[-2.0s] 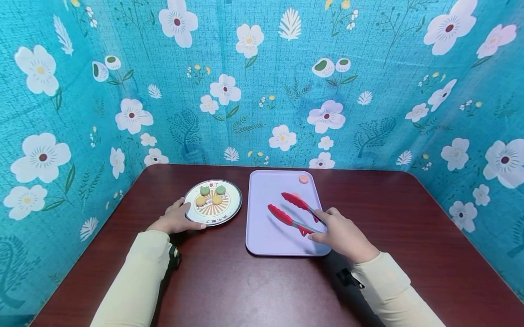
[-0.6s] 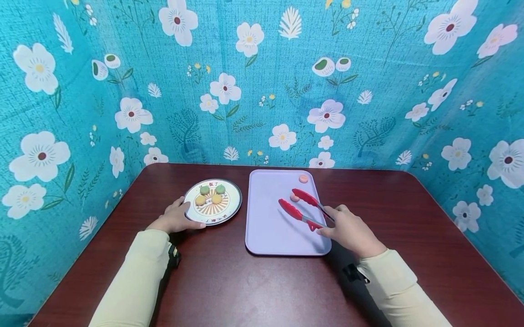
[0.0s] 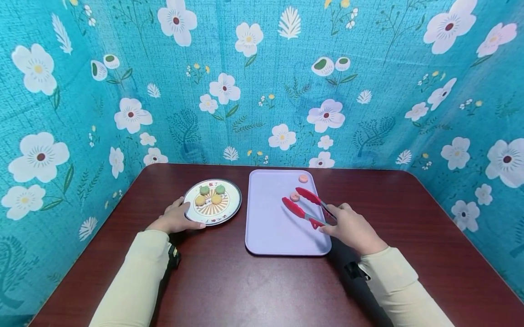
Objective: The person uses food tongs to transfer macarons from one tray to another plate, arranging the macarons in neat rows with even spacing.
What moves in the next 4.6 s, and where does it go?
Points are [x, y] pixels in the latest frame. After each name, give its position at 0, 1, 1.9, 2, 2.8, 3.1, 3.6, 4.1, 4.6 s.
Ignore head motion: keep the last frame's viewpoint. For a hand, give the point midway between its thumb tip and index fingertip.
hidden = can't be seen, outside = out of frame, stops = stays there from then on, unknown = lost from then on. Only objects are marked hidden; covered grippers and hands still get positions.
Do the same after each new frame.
red food tongs: [312, 210] [314, 211] [316, 210] [316, 210] [316, 209] [316, 208] [316, 207] [313, 202] [308, 199]
pink macaron: [295, 197] [295, 197] [295, 197] [295, 197] [295, 196] [295, 196] [295, 194] [293, 189] [286, 185]
right hand: [329, 221] [331, 220] [332, 221] [332, 221] [330, 218] [330, 218] [331, 218] [328, 214] [324, 209]

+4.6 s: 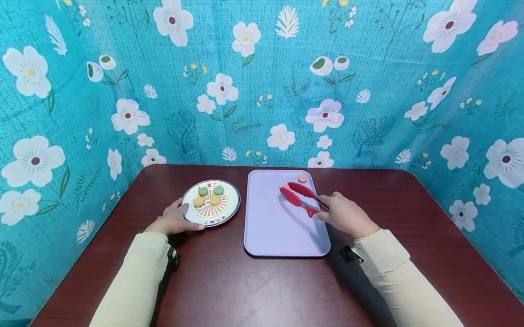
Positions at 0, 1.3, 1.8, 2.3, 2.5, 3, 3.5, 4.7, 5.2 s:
red food tongs: [306, 200] [281, 196] [274, 196] [267, 197] [265, 198] [259, 200] [253, 204] [239, 208] [237, 209]
pink macaron: [285, 186] [260, 182] [253, 182] [245, 184] [243, 184] [236, 187] [232, 191] [216, 197] [214, 198]
right hand: [322, 211] [297, 208] [290, 208] [283, 210] [280, 209] [274, 212] [270, 214] [257, 220] [254, 219]

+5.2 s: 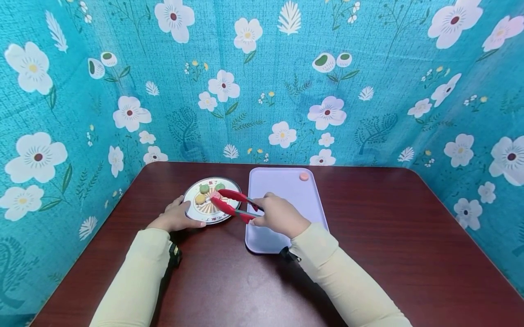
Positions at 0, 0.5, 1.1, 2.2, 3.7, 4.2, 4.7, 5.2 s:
red food tongs: [238, 206] [234, 207] [232, 211] [226, 212] [216, 212] stops
pink macaron: [215, 195] [208, 211] [208, 211] [207, 208] [197, 206] stops
right hand: [255, 217] [251, 216] [248, 218] [244, 221] [232, 219] stops

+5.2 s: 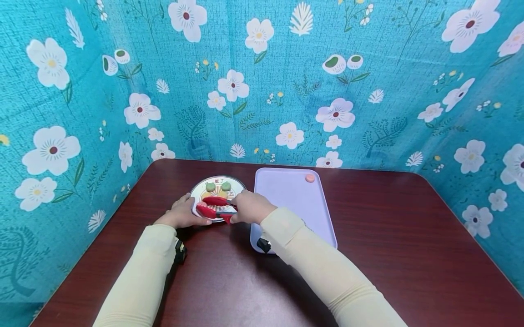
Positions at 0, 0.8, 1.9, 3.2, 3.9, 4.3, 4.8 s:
red food tongs: [219, 210] [220, 210] [235, 206] [264, 206] [279, 205] [285, 207] [295, 209]
right hand: [236, 217] [236, 214] [252, 212] [284, 214] [297, 215] [304, 217] [314, 219]

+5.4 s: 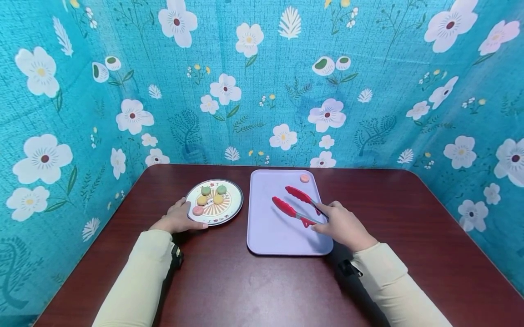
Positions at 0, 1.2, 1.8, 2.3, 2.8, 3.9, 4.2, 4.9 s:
red food tongs: [303, 209] [314, 203] [319, 198] [321, 195] [320, 192] [318, 186] stops
right hand: [320, 219] [330, 212] [334, 207] [335, 203] [334, 200] [331, 197] stops

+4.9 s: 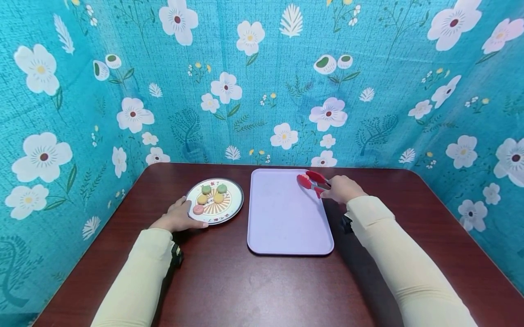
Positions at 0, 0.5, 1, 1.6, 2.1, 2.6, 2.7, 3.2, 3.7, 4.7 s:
red food tongs: [317, 184] [318, 185] [318, 185] [319, 188] [316, 190] [315, 192] [314, 193] [308, 195] [302, 197] [288, 200]
pink macaron: [305, 177] [305, 177] [305, 177] [303, 178] [299, 179] [297, 180] [296, 180] [290, 181] [284, 184] [269, 186]
right hand: [331, 196] [332, 197] [332, 197] [333, 197] [330, 199] [330, 201] [330, 202] [325, 204] [319, 208] [305, 212]

